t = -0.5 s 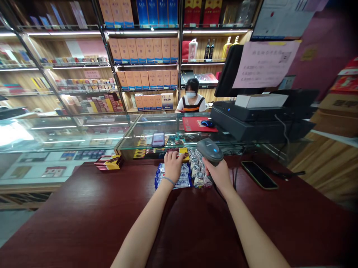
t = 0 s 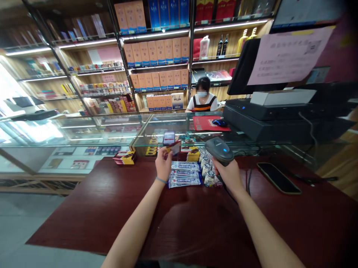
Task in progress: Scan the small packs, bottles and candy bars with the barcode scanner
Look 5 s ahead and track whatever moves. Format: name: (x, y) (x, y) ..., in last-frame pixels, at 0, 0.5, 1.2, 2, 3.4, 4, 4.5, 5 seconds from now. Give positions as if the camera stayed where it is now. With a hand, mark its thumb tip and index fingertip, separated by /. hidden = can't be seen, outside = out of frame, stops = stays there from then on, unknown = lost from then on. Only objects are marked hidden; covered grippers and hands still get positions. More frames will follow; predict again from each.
dark gray barcode scanner: (220, 150) (188, 169) (182, 175) (185, 172) (203, 158) (224, 147) (223, 148) (194, 164)
small red and yellow pack: (172, 149) (150, 159) (146, 158) (120, 156) (124, 154) stops
small red and yellow pack: hidden hidden hidden hidden hidden hidden (197, 150) (151, 158)
left hand: (172, 152)/(169, 150) (150, 161)/(147, 160) (145, 161)/(143, 161) (120, 163)/(125, 161) (152, 160)/(155, 155) (193, 158)/(198, 150) (186, 157)/(192, 152) (150, 158)/(147, 158)
right hand: (211, 158)/(214, 161) (187, 178)/(188, 164) (183, 186)/(183, 174) (185, 181)/(185, 168) (197, 167)/(198, 164) (217, 155)/(220, 159) (215, 156)/(219, 161) (192, 173)/(194, 161)

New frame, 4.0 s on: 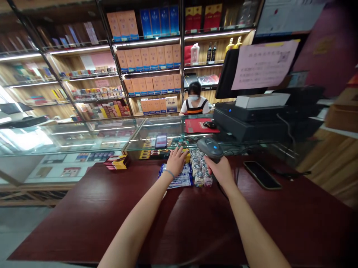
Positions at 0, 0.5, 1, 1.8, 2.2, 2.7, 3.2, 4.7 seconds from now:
dark gray barcode scanner: (210, 148) (208, 149) (183, 165) (170, 179) (172, 176) (172, 176) (173, 176) (208, 149)
small red and yellow pack: hidden (183, 152) (144, 161) (138, 162) (112, 152) (116, 158) (119, 157) (115, 157)
left hand: (184, 160)/(188, 152) (177, 159)/(183, 154) (142, 162)/(139, 162) (135, 163)/(133, 164) (110, 158)/(109, 153) (114, 164)/(120, 159) (118, 164)/(123, 158) (185, 163)/(186, 155)
right hand: (203, 156)/(207, 160) (202, 157)/(205, 162) (181, 174)/(183, 162) (172, 189)/(171, 177) (173, 187)/(173, 175) (173, 186)/(173, 176) (174, 186)/(174, 176) (200, 157)/(205, 159)

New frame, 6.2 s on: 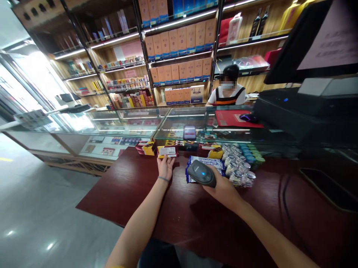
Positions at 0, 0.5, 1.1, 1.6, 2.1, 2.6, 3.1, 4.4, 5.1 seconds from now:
dark gray barcode scanner: (201, 173) (202, 174) (204, 171) (205, 171) (205, 171) (205, 170) hidden (259, 147) (208, 168)
small red and yellow pack: (167, 152) (167, 151) (144, 141) (144, 145) stops
small red and yellow pack: hidden hidden hidden hidden hidden hidden hidden (220, 147) (164, 151)
left hand: (166, 154)/(163, 154) (166, 153)/(163, 153) (143, 144)/(142, 142) (143, 150)/(148, 147) (149, 150)/(151, 144) (150, 151)/(152, 144) (168, 150)/(168, 143) (208, 151)/(214, 146) (164, 154)/(160, 154)

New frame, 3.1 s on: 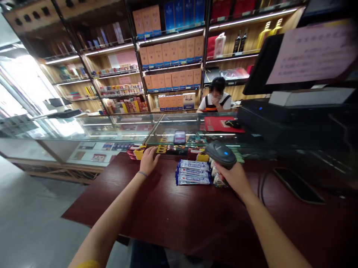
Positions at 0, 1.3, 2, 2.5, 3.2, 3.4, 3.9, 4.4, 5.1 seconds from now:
dark gray barcode scanner: hidden (235, 149) (194, 170) (191, 174) (193, 173) (194, 172) (194, 172) (195, 171) (227, 152)
small red and yellow pack: hidden (204, 150) (154, 155) (152, 155) (131, 142) (134, 147) (137, 146) stops
left hand: (159, 155)/(159, 147) (195, 155)/(201, 150) (155, 158)/(152, 158) (153, 157)/(151, 157) (130, 149)/(129, 145) (133, 152)/(136, 147) (138, 154)/(141, 148) (140, 157)/(141, 146) (182, 157)/(184, 151)

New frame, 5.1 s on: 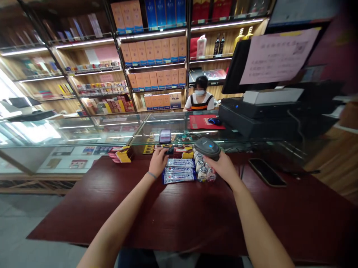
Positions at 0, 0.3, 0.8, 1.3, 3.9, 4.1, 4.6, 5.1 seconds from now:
dark gray barcode scanner: (207, 148) (212, 146) (212, 146) (205, 149) hidden (179, 171) (193, 156) (215, 145)
small red and yellow pack: (187, 151) (187, 151) (188, 150) (156, 151) (121, 148) stops
left hand: (167, 155)/(169, 150) (185, 157)/(189, 150) (189, 156)/(191, 154) (156, 155)/(154, 151) (123, 158)/(125, 148) (123, 158)/(125, 148) (140, 154)/(140, 147) (184, 156)/(186, 150)

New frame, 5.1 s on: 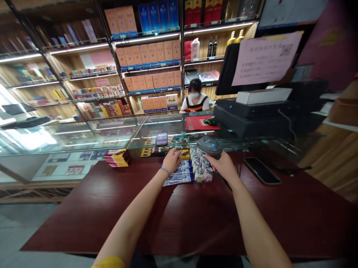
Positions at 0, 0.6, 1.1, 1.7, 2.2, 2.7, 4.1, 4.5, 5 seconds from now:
dark gray barcode scanner: (210, 147) (210, 147) (205, 149) (169, 179) (170, 179) (173, 176) (175, 173) (184, 162) (201, 151)
small red and yellow pack: (184, 153) (184, 153) (143, 156) (135, 160) (135, 160) (123, 158) (116, 152) stops
left hand: (180, 158)/(183, 152) (181, 156)/(184, 154) (141, 159)/(140, 160) (133, 163)/(132, 165) (133, 163)/(132, 165) (123, 162)/(120, 163) (122, 162)/(120, 152) (134, 159)/(128, 149) (178, 168)/(177, 163)
right hand: (205, 155)/(207, 153) (206, 154)/(207, 153) (199, 156)/(202, 152) (172, 188)/(169, 172) (172, 189)/(171, 175) (173, 185)/(174, 174) (176, 182)/(175, 172) (181, 171)/(184, 160) (194, 158)/(198, 155)

